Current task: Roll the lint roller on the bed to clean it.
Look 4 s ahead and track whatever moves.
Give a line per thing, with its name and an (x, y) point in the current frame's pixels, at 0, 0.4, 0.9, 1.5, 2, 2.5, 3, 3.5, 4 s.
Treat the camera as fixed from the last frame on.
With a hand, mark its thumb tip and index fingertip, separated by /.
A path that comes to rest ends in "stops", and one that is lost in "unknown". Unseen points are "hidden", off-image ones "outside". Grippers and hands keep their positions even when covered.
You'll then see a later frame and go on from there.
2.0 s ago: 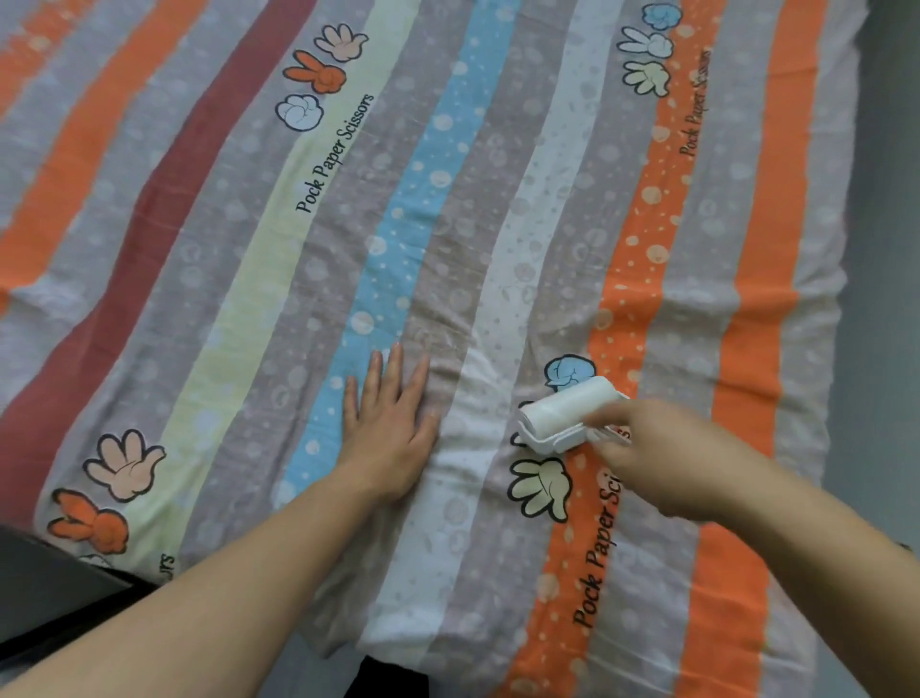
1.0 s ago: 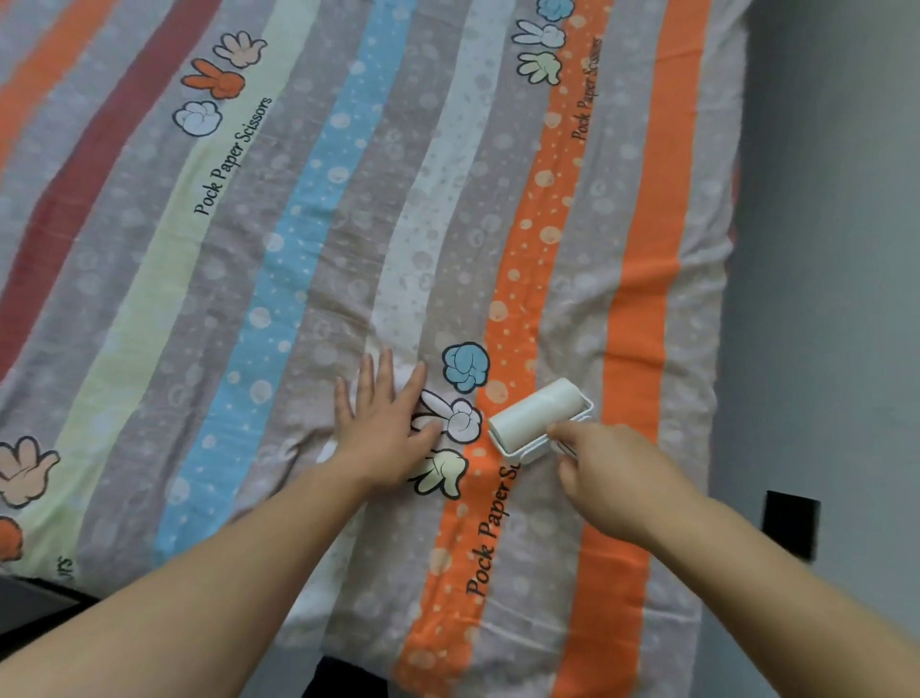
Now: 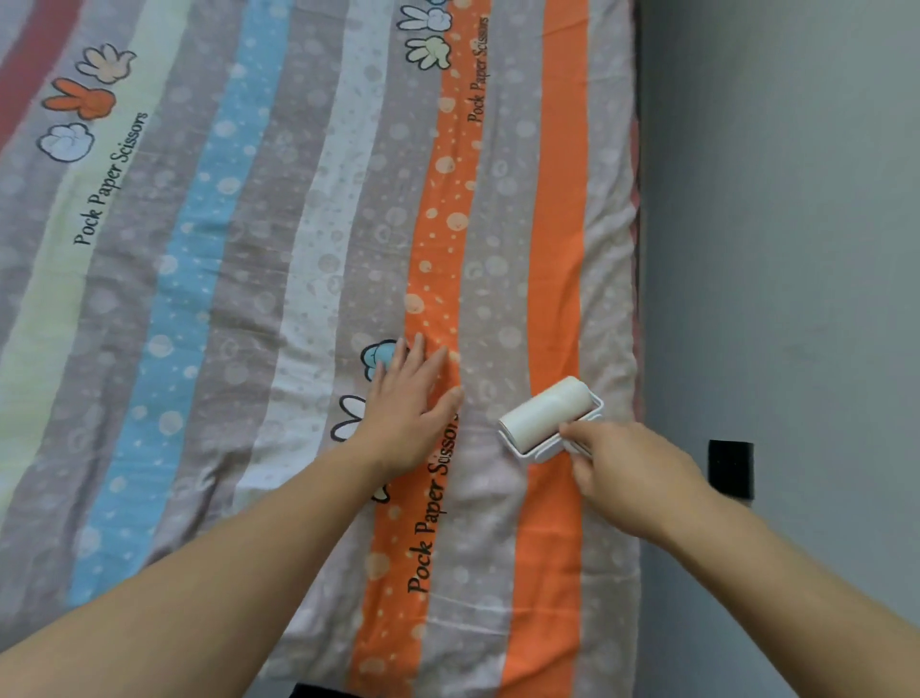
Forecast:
white lint roller: (549, 416) (597, 315) (598, 347) (671, 271) (640, 382) (671, 479) (229, 454) (45, 423) (156, 542)
left hand: (457, 383)/(444, 337) (510, 392)/(510, 356) (525, 367)/(507, 330) (563, 387)/(528, 326) (571, 397)/(552, 356) (558, 463)/(551, 427) (139, 501)/(118, 457) outside (48, 536)/(52, 475)
right hand: (578, 451)/(562, 433) (621, 338)/(601, 319) (619, 385)/(597, 374) (688, 296)/(678, 279) (661, 414)/(649, 392) (703, 521)/(684, 488) (255, 492)/(243, 443) (83, 461)/(69, 433) (176, 575)/(174, 533)

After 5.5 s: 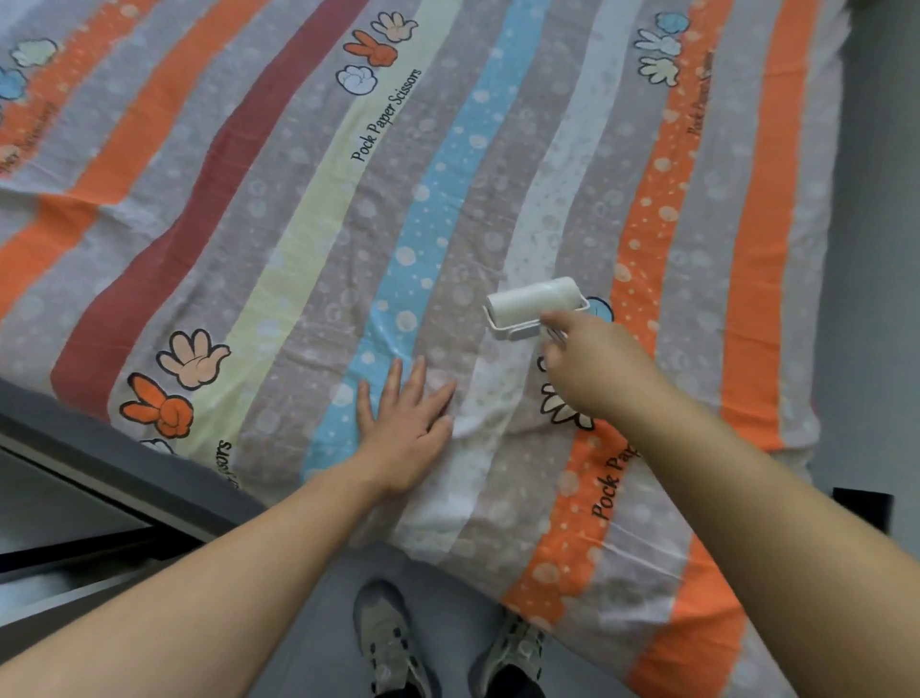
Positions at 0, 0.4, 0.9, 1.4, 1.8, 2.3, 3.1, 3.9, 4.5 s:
white lint roller: (535, 307) (563, 390) (630, 480) (662, 361) (735, 493) (826, 399) (868, 573) (793, 618) (868, 671)
left hand: (447, 412)/(452, 374) (461, 411)/(442, 369) (539, 420)/(535, 381) (567, 431)/(559, 390) (634, 439)/(617, 392) (728, 525)/(704, 468) (737, 561)/(719, 493) (658, 586)/(658, 517) (649, 593)/(659, 556)
right hand: (551, 336)/(539, 317) (590, 430)/(569, 414) (668, 518)/(635, 486) (681, 407)/(660, 387) (768, 542)/(731, 500) (841, 432)/(818, 406) outside/(870, 574) (821, 687)/(794, 623) outside/(875, 671)

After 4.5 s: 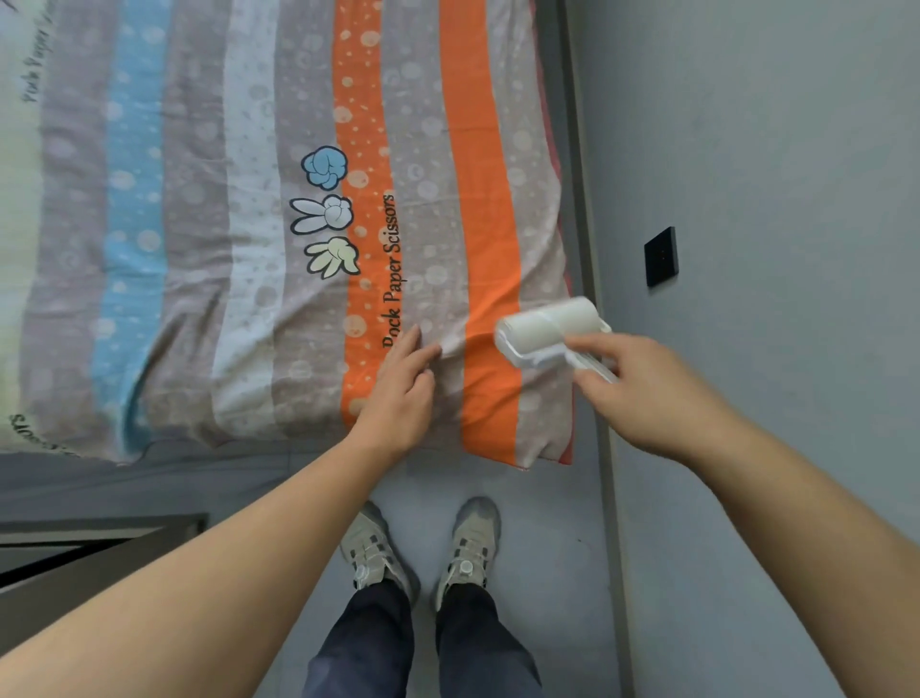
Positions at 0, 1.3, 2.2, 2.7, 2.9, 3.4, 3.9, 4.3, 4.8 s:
white lint roller: (551, 331) (431, 298) (420, 382) (503, 434) (457, 399) (347, 318) (382, 419) (285, 362) (385, 448)
left hand: (421, 366)/(434, 338) (368, 335)/(386, 334) (358, 358)/(366, 340) (343, 387)/(336, 337) (317, 378)/(309, 336) (257, 367)/(252, 316) (258, 358)/(268, 326) (212, 362)/(214, 322) (224, 365)/(223, 326)
right hand: (578, 362)/(562, 331) (454, 343)/(439, 321) (451, 422)/(426, 377) (545, 480)/(506, 435) (485, 435)/(461, 397) (361, 355)/(359, 334) (396, 464)/(386, 415) (303, 408)/(294, 363) (404, 516)/(400, 475)

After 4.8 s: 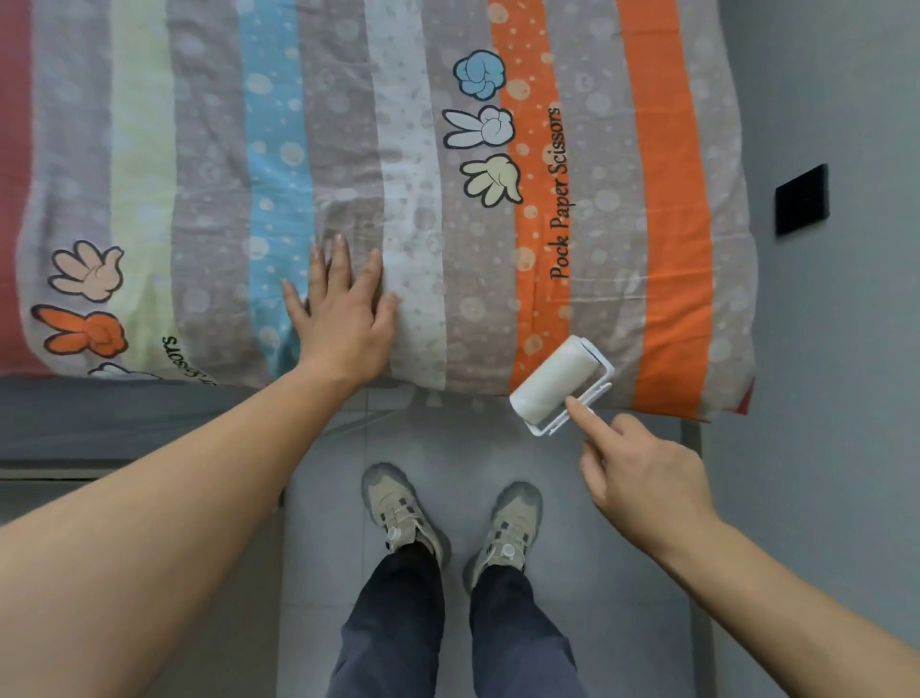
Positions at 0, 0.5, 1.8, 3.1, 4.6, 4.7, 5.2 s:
white lint roller: (559, 384) (474, 348) (422, 321) (380, 314) (209, 253) (227, 284) (97, 177)
left hand: (387, 290)/(378, 250) (332, 304)/(324, 273) (260, 286)/(250, 222) (240, 309)/(211, 243) (96, 277)/(63, 238) (82, 276)/(37, 240) outside/(49, 243)
right hand: (590, 454)/(575, 413) (513, 381)/(480, 342) (439, 355)/(428, 320) (403, 361)/(391, 314) (223, 293)/(221, 256) (241, 329)/(236, 286) (126, 217)/(120, 203)

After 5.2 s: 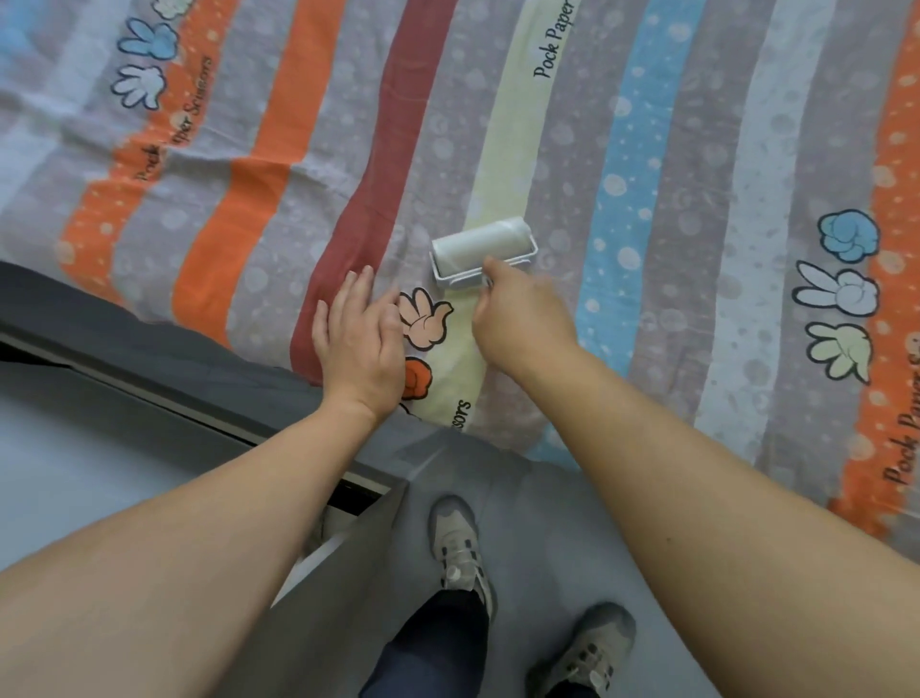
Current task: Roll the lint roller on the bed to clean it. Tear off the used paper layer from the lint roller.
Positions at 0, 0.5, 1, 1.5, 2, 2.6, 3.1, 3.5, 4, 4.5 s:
white lint roller: (483, 252) (587, 466) (495, 439) (772, 543) outside hidden hidden hidden hidden hidden
left hand: (383, 306)/(399, 286) (448, 401)/(434, 370) (383, 465)/(392, 447) (611, 563)/(637, 582) (772, 669)/(799, 688) unknown
right hand: (497, 297)/(483, 275) (608, 517)/(592, 461) (548, 487)/(512, 445) (834, 609)/(782, 545) outside unknown

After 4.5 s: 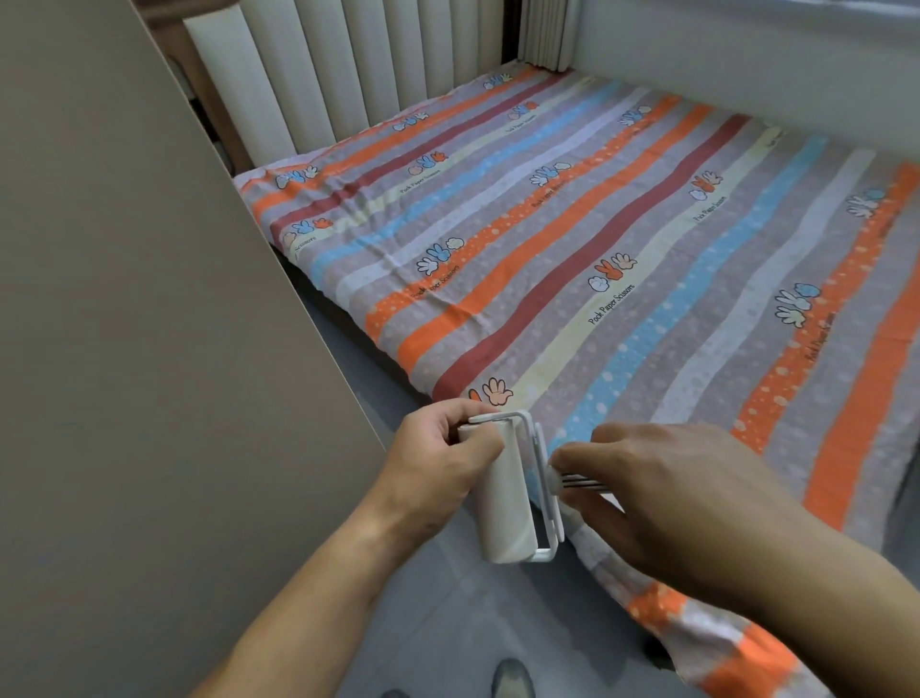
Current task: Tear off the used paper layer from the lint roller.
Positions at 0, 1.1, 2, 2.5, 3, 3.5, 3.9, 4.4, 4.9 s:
white lint roller: (512, 489) (419, 530) (414, 545) (426, 529) (420, 533) (450, 510) (426, 520) (423, 538) (377, 594)
used white sticky paper sheet: hidden hidden hidden hidden hidden (381, 492) (376, 539) (308, 589) outside
left hand: (494, 432)/(515, 422) (415, 465)/(440, 464) (382, 489)/(417, 448) (357, 472)/(374, 465) (383, 473)/(396, 464) (341, 479)/(335, 481) (383, 532)/(380, 519) (282, 551)/(239, 571) (221, 655)/(250, 637)
right hand: (554, 477)/(553, 461) (458, 523)/(456, 492) (465, 550)/(451, 515) (475, 528)/(462, 499) (470, 537)/(459, 508) (493, 510)/(490, 491) (464, 513)/(462, 497) (459, 537)/(459, 522) (421, 588)/(412, 579)

